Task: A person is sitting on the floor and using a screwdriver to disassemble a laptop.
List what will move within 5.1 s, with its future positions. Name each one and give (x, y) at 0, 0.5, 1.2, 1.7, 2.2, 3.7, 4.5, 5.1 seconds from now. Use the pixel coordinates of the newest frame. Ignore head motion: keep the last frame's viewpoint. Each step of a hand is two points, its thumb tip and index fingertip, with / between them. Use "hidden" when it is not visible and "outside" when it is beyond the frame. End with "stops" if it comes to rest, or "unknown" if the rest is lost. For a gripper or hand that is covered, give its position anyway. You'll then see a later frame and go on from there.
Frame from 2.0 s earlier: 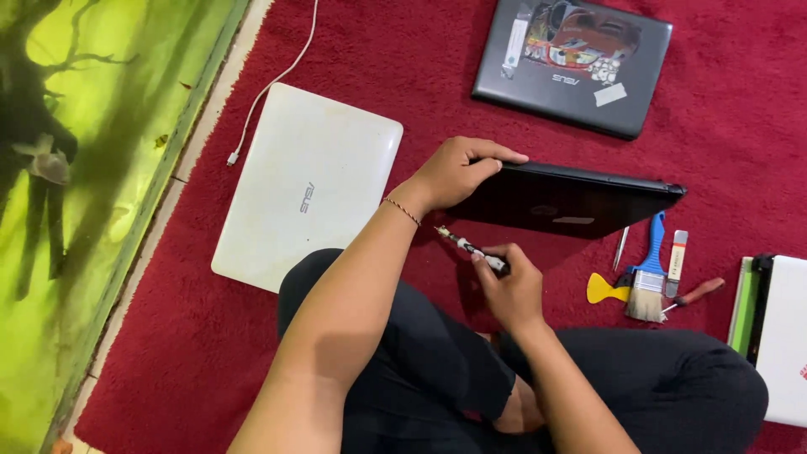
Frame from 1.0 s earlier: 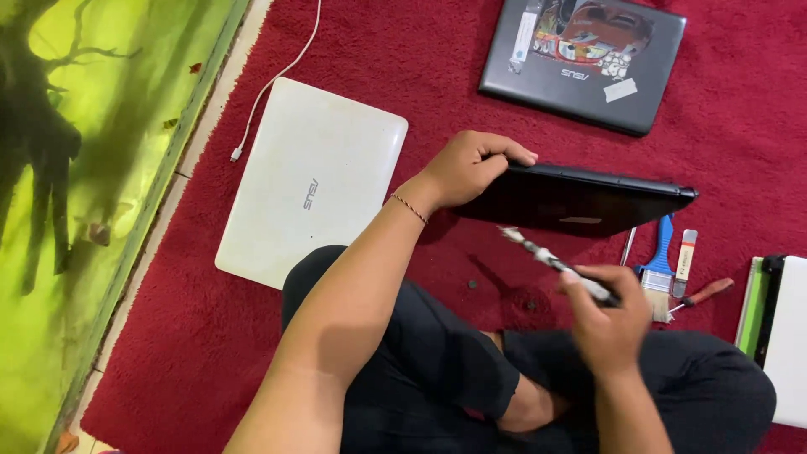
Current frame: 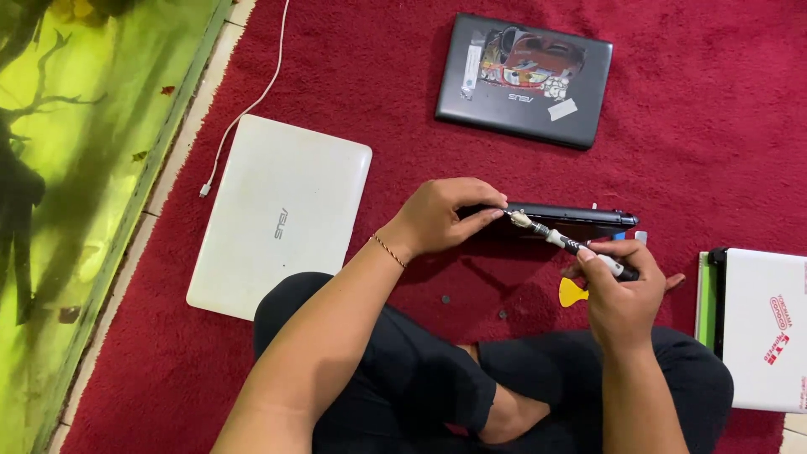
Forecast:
black HP laptop: (546, 219) (547, 221) (539, 220) (537, 223) (533, 225) (527, 222) stops
black and white screwdriver: (571, 246) (571, 245) (608, 243) (617, 245) (642, 243) (639, 226) (620, 214) (623, 199)
left hand: (499, 215)/(507, 207) (499, 217)/(507, 206) (507, 228)/(511, 193) (519, 228)/(502, 219) (527, 229)/(512, 219) (557, 234)/(553, 215) (554, 232)/(550, 215) (554, 232)/(545, 220)
right hand: (585, 250)/(592, 249) (585, 250)/(592, 249) (623, 254)/(636, 254) (623, 250)/(645, 243) (647, 250)/(669, 243) (647, 235)/(666, 220) (610, 198)/(664, 207) (612, 204)/(640, 176)

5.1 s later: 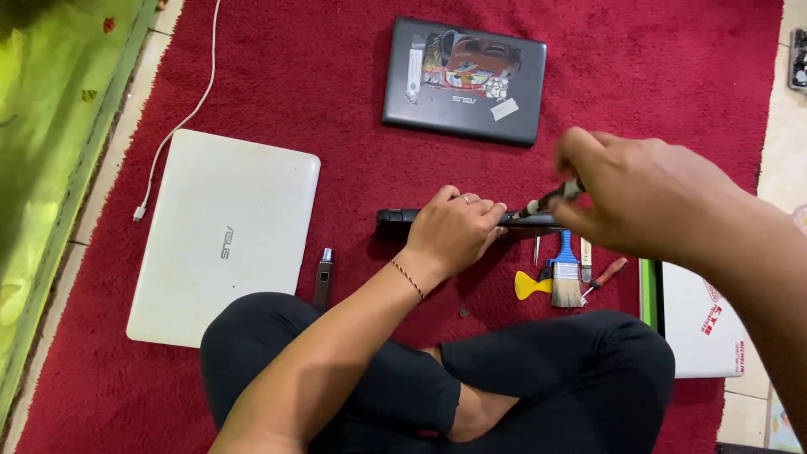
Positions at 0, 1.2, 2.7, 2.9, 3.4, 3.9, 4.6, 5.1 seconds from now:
black and white screwdriver: (557, 197) (557, 200) (403, 265) (400, 262) (472, 282) (533, 281) (525, 264) (523, 266)
left hand: (502, 230)/(492, 219) (503, 228)/(493, 219) (418, 188)/(437, 173) (420, 187)/(439, 175) (433, 196)/(444, 186) (442, 220)/(462, 217) (461, 236)/(467, 230) (461, 238)/(461, 234)
right hand: (547, 202)/(571, 173) (544, 208)/(590, 189) (406, 275)/(414, 268) (402, 271)/(409, 264) (472, 287)/(482, 284) (554, 289)/(558, 294) (551, 270)/(555, 272) (546, 273)/(551, 274)

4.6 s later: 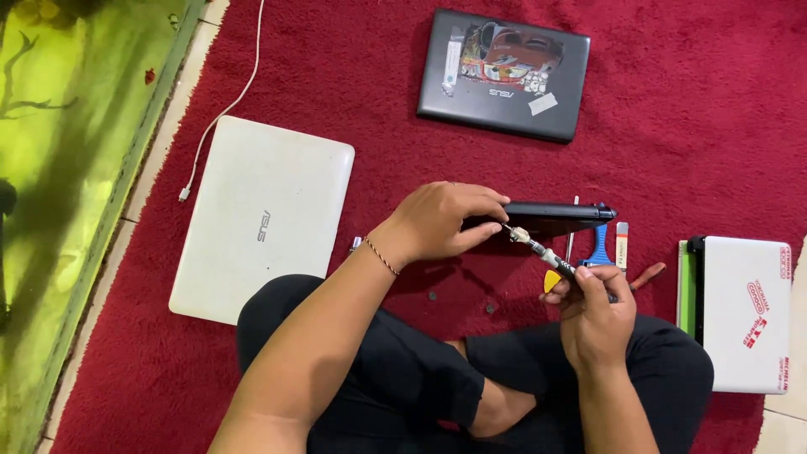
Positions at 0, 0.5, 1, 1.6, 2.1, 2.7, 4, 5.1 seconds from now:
black and white screwdriver: (557, 262) (556, 264) (558, 265) (557, 264) (557, 265) (560, 266) (707, 234) (677, 214)
left hand: (495, 229)/(501, 223) (494, 230)/(495, 227) (496, 232)/(498, 228) (498, 229)/(500, 225) (499, 231)/(501, 225) (496, 234)/(499, 229) (562, 235)/(557, 212) (586, 230)/(585, 211)
right hand: (584, 270)/(589, 271) (580, 272)/(584, 273) (581, 273)/(583, 278) (581, 270)/(586, 272) (579, 272)/(583, 272) (580, 272)/(590, 273) (707, 237)/(731, 234) (679, 219)/(693, 209)

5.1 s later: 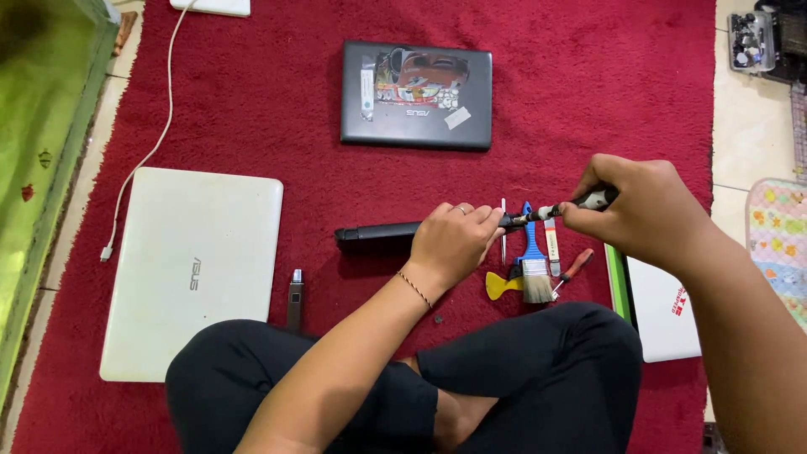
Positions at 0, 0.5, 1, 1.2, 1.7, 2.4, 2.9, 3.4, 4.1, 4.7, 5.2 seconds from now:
black HP laptop: (430, 232) (429, 233) (430, 235) (431, 234) (427, 231) (425, 230) (426, 231) (425, 228) (429, 231) (428, 225) (424, 270)
black and white screwdriver: (567, 207) (554, 201) (546, 206) (545, 203) (545, 204) (545, 205) (543, 201) (546, 201) (505, 190) (474, 182) (478, 302)
left hand: (500, 232)/(496, 214) (499, 230)/(498, 210) (499, 232)/(497, 211) (500, 231)/(497, 214) (493, 221)/(495, 208) (492, 221)/(491, 217) (489, 220)/(492, 210) (489, 215)/(489, 208) (492, 217)/(494, 208) (315, 227)/(312, 197) (291, 263)/(293, 257)
right hand: (569, 211)/(579, 200) (553, 210)/(578, 191) (543, 204)/(587, 193) (562, 204)/(578, 186) (548, 183)/(599, 194) (549, 184)/(590, 185) (538, 208)/(567, 187) (548, 205)/(574, 189) unknown

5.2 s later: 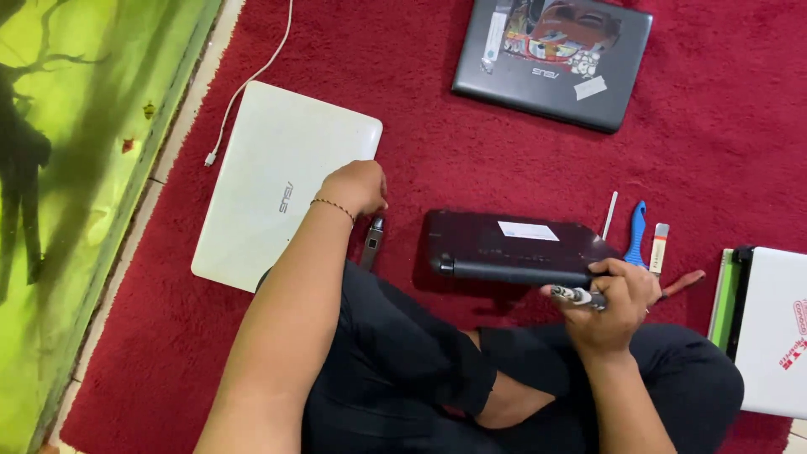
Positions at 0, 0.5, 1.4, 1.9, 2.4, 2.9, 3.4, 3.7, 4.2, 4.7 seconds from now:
black HP laptop: (523, 248) (526, 210) (532, 206) (536, 201) (531, 190) (539, 182) (539, 194) (539, 198) (546, 221) (585, 220)
black and white screwdriver: (579, 298) (589, 194) (596, 188) (599, 180) (622, 167) (640, 164) (634, 199) (639, 193) (613, 204) (677, 213)
left hand: (381, 208)/(383, 203) (376, 211)/(381, 208) (387, 238)/(392, 232) (379, 204)/(381, 196) (506, 218)/(500, 213) (519, 223)/(522, 221) (289, 242)/(289, 231) (290, 236)/(289, 243) (497, 182)/(503, 175) (591, 196)/(594, 188)
right hand: (545, 286)/(597, 295) (555, 218)/(605, 229) (558, 214)/(611, 216) (560, 208)/(615, 207) (573, 192)/(623, 197) (605, 197)/(644, 199) (587, 192)/(612, 190) (583, 199)/(618, 188) (614, 227)/(624, 226) (690, 238)/(711, 225)

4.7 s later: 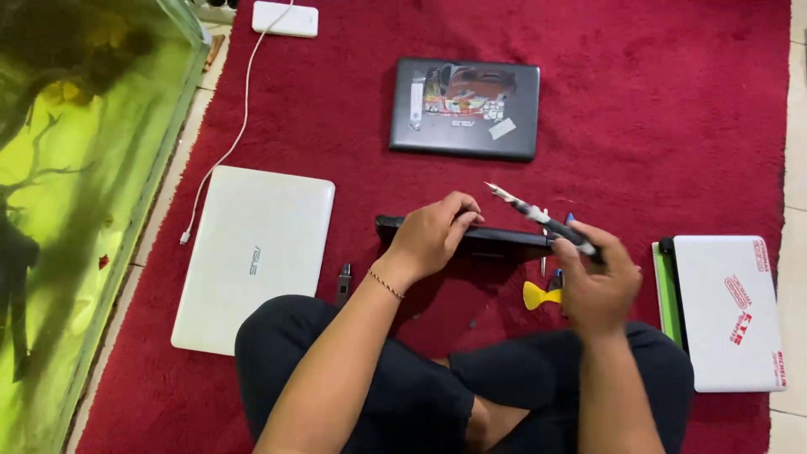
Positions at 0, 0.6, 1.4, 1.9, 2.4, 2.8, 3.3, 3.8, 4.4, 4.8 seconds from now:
black HP laptop: (477, 238) (467, 239) (467, 241) (465, 243) stops
black and white screwdriver: (545, 219) (547, 238) (544, 242) (552, 239) (530, 232) (497, 227) (488, 224) (465, 221) (454, 213) (455, 213)
left hand: (473, 218)/(477, 212) (463, 217)/(469, 217) (464, 221)/(468, 225) (454, 220)/(469, 209) (441, 244)/(435, 222) (444, 244)/(443, 224) stops
right hand: (559, 238)/(570, 224) (563, 238)/(577, 237) (559, 248)/(580, 241) (567, 242)/(589, 236) (545, 234)/(563, 226) (508, 232)/(517, 217) (497, 230)/(508, 216) (460, 223)/(504, 208) (444, 229)/(465, 192) (450, 214)/(486, 200)

